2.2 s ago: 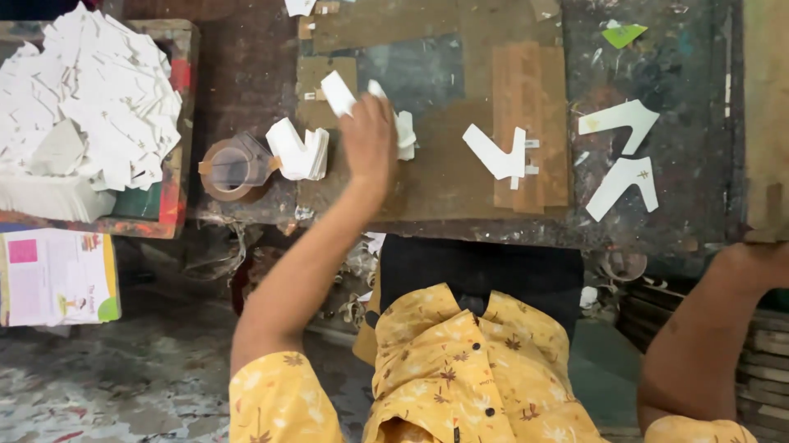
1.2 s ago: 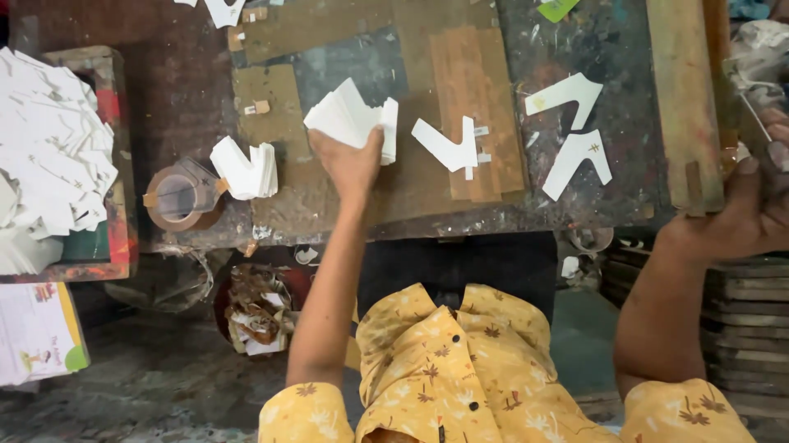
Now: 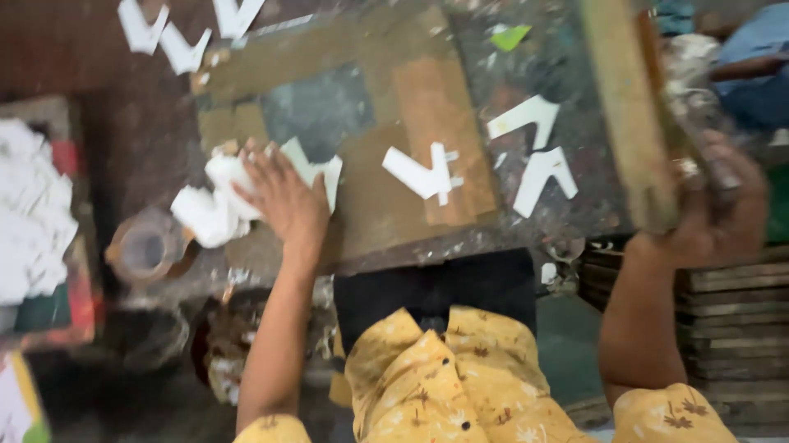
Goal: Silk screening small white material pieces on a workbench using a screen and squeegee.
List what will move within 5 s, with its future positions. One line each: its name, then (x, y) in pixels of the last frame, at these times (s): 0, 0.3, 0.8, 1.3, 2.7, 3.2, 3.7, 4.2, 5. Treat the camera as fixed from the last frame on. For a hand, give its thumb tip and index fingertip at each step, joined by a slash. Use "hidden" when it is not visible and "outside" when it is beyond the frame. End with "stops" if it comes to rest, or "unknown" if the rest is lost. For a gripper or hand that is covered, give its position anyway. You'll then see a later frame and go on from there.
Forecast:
wooden silk screen frame: (641, 105) (636, 96) (631, 94) (532, 84) (543, 97) (577, 101) (581, 100) (585, 104) (504, 102)
small squeegee: (703, 154) (697, 148) (693, 139) (519, 171) (592, 152) (627, 140) (634, 135) (641, 142) (469, 193)
white V-shaped piece: (424, 180) (424, 180) (428, 171) (408, 165) (408, 164) hidden hidden hidden hidden
white V-shaped piece: hidden hidden hidden hidden hidden (365, 162) (341, 145) (397, 153) (390, 135)
left hand: (324, 179)/(275, 146) (418, 206)/(385, 166) (477, 233)/(456, 181) (444, 219)/(422, 168) (384, 149)/(368, 139) (367, 187)/(359, 169) (348, 154)/(346, 142) (451, 195)/(429, 148) (416, 194)/(400, 168)
right hand: (715, 171)/(717, 153) (709, 173)/(718, 155) (708, 163)/(713, 146) (537, 191)/(529, 176) (596, 176)/(605, 162) (635, 166)/(642, 146) (637, 162)/(647, 142) (650, 166)/(658, 147) (491, 213)/(471, 199)

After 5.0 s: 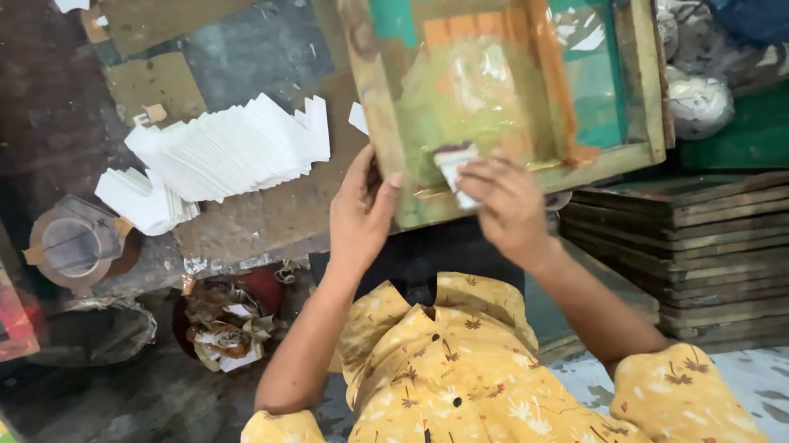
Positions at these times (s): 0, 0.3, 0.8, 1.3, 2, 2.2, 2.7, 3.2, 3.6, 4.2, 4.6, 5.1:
wooden silk screen frame: (499, 62) (506, 64) (511, 56) (602, 74) (593, 78) (598, 75) (493, 58) (499, 59) (519, 67) (584, 64) (579, 67) (581, 76)
small squeegee: (460, 175) (433, 147) (467, 164) (670, 136) (657, 127) (665, 122) (456, 181) (433, 180) (531, 148) (645, 124) (639, 117) (644, 127)
white V-shaped piece: (359, 118) (359, 118) (359, 118) (253, 36) hidden hidden hidden hidden hidden hidden hidden hidden
white V-shaped piece: hidden hidden hidden hidden (375, 124) (399, 126) (357, 117) (357, 117) (357, 117) hidden hidden hidden
white V-shaped piece: hidden hidden hidden hidden hidden hidden hidden hidden hidden (310, 120) (321, 119) (399, 135)
left hand: (399, 181)/(377, 147) (407, 189)/(370, 156) (408, 188)/(385, 147) (299, 86)/(259, 71) (449, 174)/(415, 118) (467, 196)/(435, 132) (399, 180)/(374, 147) (405, 184)/(367, 154) (385, 150)/(363, 118) (332, 154)/(309, 123) (346, 148)/(349, 124) (465, 197)/(432, 139)
right hand: (486, 196)/(464, 183) (452, 169)/(433, 159) (494, 189)/(477, 171) (666, 172)/(681, 151) (663, 156)/(678, 134) (667, 155)/(681, 134) (478, 201)/(456, 186) (453, 202)/(431, 186) (543, 178)/(534, 160) (647, 160)/(661, 136) (640, 153)/(651, 130) (645, 157)/(659, 137)

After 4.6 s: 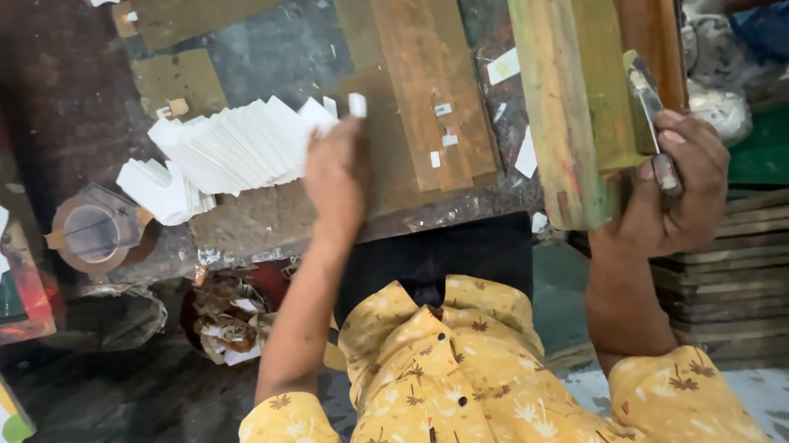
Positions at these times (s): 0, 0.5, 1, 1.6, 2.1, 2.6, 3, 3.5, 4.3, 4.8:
wooden silk screen frame: (594, 74) (596, 83) (509, 67) (510, 55) (603, 32) (611, 57) (604, 56) (597, 55) (517, 51) (570, 60)
small squeegee: (653, 126) (658, 135) (468, 177) (446, 184) (654, 155) (664, 134) (663, 119) (622, 124) (447, 172) (601, 139)
white V-shaped piece: (333, 119) (409, 137) (369, 123) (369, 123) (429, 144) hidden hidden hidden hidden hidden
white V-shaped piece: hidden hidden hidden hidden hidden (329, 136) (393, 128) (421, 121) (421, 121) (416, 136)
left hand: (357, 149)/(361, 125) (473, 201)/(442, 143) (409, 180)/(388, 143) (411, 184)/(374, 151) (402, 132)/(385, 113) (390, 178)/(360, 139) (454, 178)/(427, 126) (469, 187)/(440, 125) (415, 178)/(382, 145) (392, 128)/(375, 106)
right hand: (653, 161)/(665, 138) (658, 165)/(673, 145) (491, 198)/(471, 184) (465, 207)/(441, 188) (645, 181)/(653, 173) (669, 160)/(676, 139) (667, 151)/(678, 127) (621, 155)/(626, 133) (463, 197)/(441, 179) (593, 164)/(610, 152)

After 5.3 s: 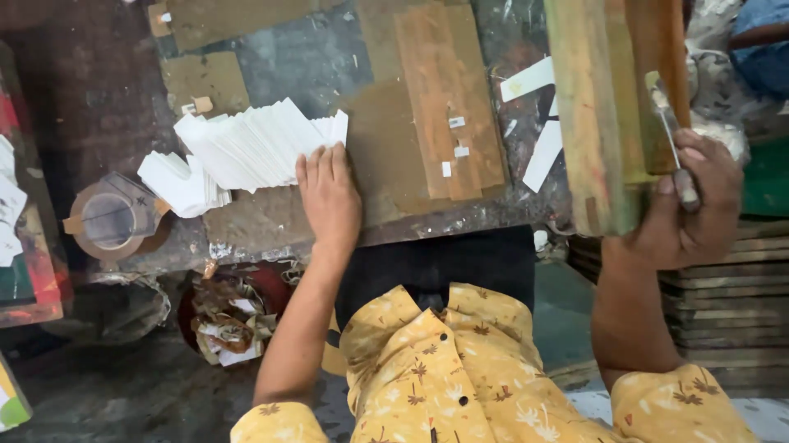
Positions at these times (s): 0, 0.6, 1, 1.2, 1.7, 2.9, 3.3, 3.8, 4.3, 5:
wooden silk screen frame: (616, 80) (623, 82) (623, 91) (625, 88) (624, 84) (535, 83) (577, 83) (629, 85) (621, 86) (523, 76)
small squeegee: (672, 144) (683, 141) (682, 144) (680, 141) (675, 140) (460, 192) (605, 147) (678, 147) (672, 145) (479, 192)
white V-shaped piece: (325, 134) (401, 149) (420, 133) (424, 137) (421, 139) (393, 125) (393, 125) hidden hidden hidden
white V-shaped piece: hidden hidden hidden hidden hidden hidden hidden hidden (414, 120) (391, 121)
left hand: (345, 166)/(332, 140) (430, 178)/(427, 160) (478, 194)/(454, 135) (483, 212)/(460, 151) (472, 211)/(455, 149) (430, 202)/(398, 167) (399, 141)/(381, 120) (383, 155)/(328, 122) (474, 181)/(449, 126) (425, 184)/(402, 153)
right hand: (675, 179)/(690, 155) (685, 173)/(697, 149) (683, 174)/(700, 153) (682, 172)/(699, 150) (676, 170)/(692, 146) (478, 217)/(458, 198) (604, 185)/(607, 165) (682, 180)/(696, 161) (673, 174)/(691, 153) (500, 207)/(482, 191)

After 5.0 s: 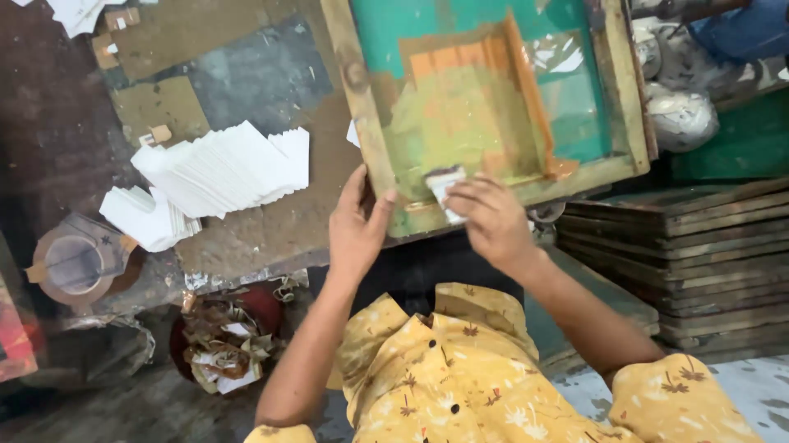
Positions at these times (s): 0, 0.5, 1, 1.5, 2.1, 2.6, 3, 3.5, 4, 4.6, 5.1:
wooden silk screen frame: (481, 74) (486, 61) (535, 57) (562, 80) (567, 78) (492, 71) (495, 68) (511, 75) (567, 77) (561, 77) (529, 72)
small squeegee: (450, 194) (429, 189) (560, 162) (614, 137) (618, 131) (460, 174) (425, 155) (504, 163) (625, 140) (614, 134) (514, 149)
white V-shaped piece: (353, 134) (353, 134) (398, 162) hidden hidden hidden hidden hidden hidden hidden hidden
white V-shaped piece: hidden hidden hidden (297, 158) (397, 135) (367, 138) (367, 138) (367, 138) (167, 37) (124, 10) (124, 10)
left hand: (395, 192)/(370, 162) (402, 193)/(366, 164) (368, 158)/(347, 136) (370, 194)/(317, 164) (462, 195)/(425, 138) (400, 195)/(377, 155) (400, 197)/(365, 167) (395, 174)/(374, 137) (312, 152)/(259, 133) (447, 182)/(415, 131) (429, 202)/(402, 141)
right hand: (473, 207)/(453, 194) (451, 208)/(428, 195) (573, 189)/(568, 171) (610, 167)/(625, 146) (619, 162)/(630, 140) (485, 196)/(465, 182) (445, 181)/(423, 168) (525, 191)/(511, 168) (625, 175)/(638, 154) (617, 160)/(629, 140) (532, 172)/(522, 153)

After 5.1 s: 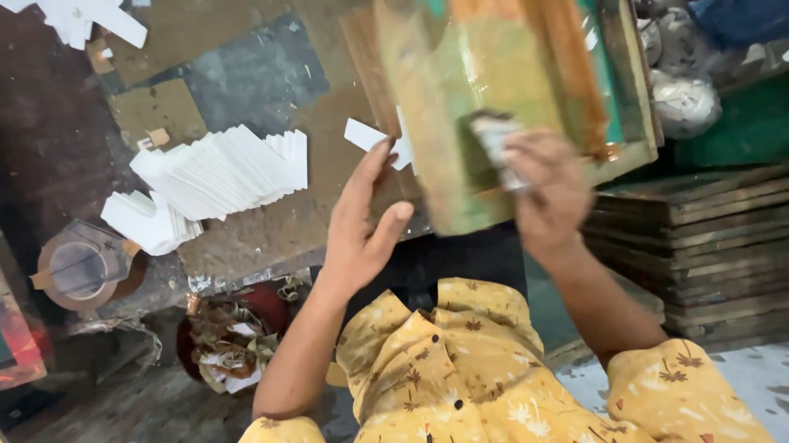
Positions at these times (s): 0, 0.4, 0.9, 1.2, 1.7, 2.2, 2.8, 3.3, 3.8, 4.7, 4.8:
wooden silk screen frame: (512, 74) (479, 78) (483, 75) (519, 81) (554, 72) (547, 78) (487, 72) (480, 74) (505, 78) (542, 76) (545, 76)
small squeegee: (501, 150) (427, 170) (444, 179) (556, 152) (608, 126) (599, 129) (463, 164) (421, 167) (520, 151) (601, 127) (604, 125)
white V-shaped piece: (380, 140) (380, 140) (380, 140) (381, 164) hidden hidden hidden hidden hidden hidden hidden
white V-shaped piece: hidden hidden hidden hidden hidden hidden hidden hidden hidden (343, 156) (324, 146)
left hand: (419, 206)/(390, 146) (397, 205)/(360, 175) (399, 207)/(366, 166) (359, 156)/(327, 130) (352, 180)/(294, 157) (437, 180)/(403, 134) (403, 197)/(377, 151) (396, 202)/(359, 171) (369, 158)/(346, 133) (392, 186)/(370, 160) (355, 172)/(347, 162)
right hand: (520, 172)/(508, 153) (445, 187)/(424, 176) (471, 204)/(451, 185) (563, 181)/(565, 162) (608, 157)/(621, 139) (607, 153)/(614, 134) (485, 184)/(469, 171) (439, 188)/(419, 177) (530, 176)/(524, 163) (607, 152)/(616, 133) (609, 152)/(618, 132)

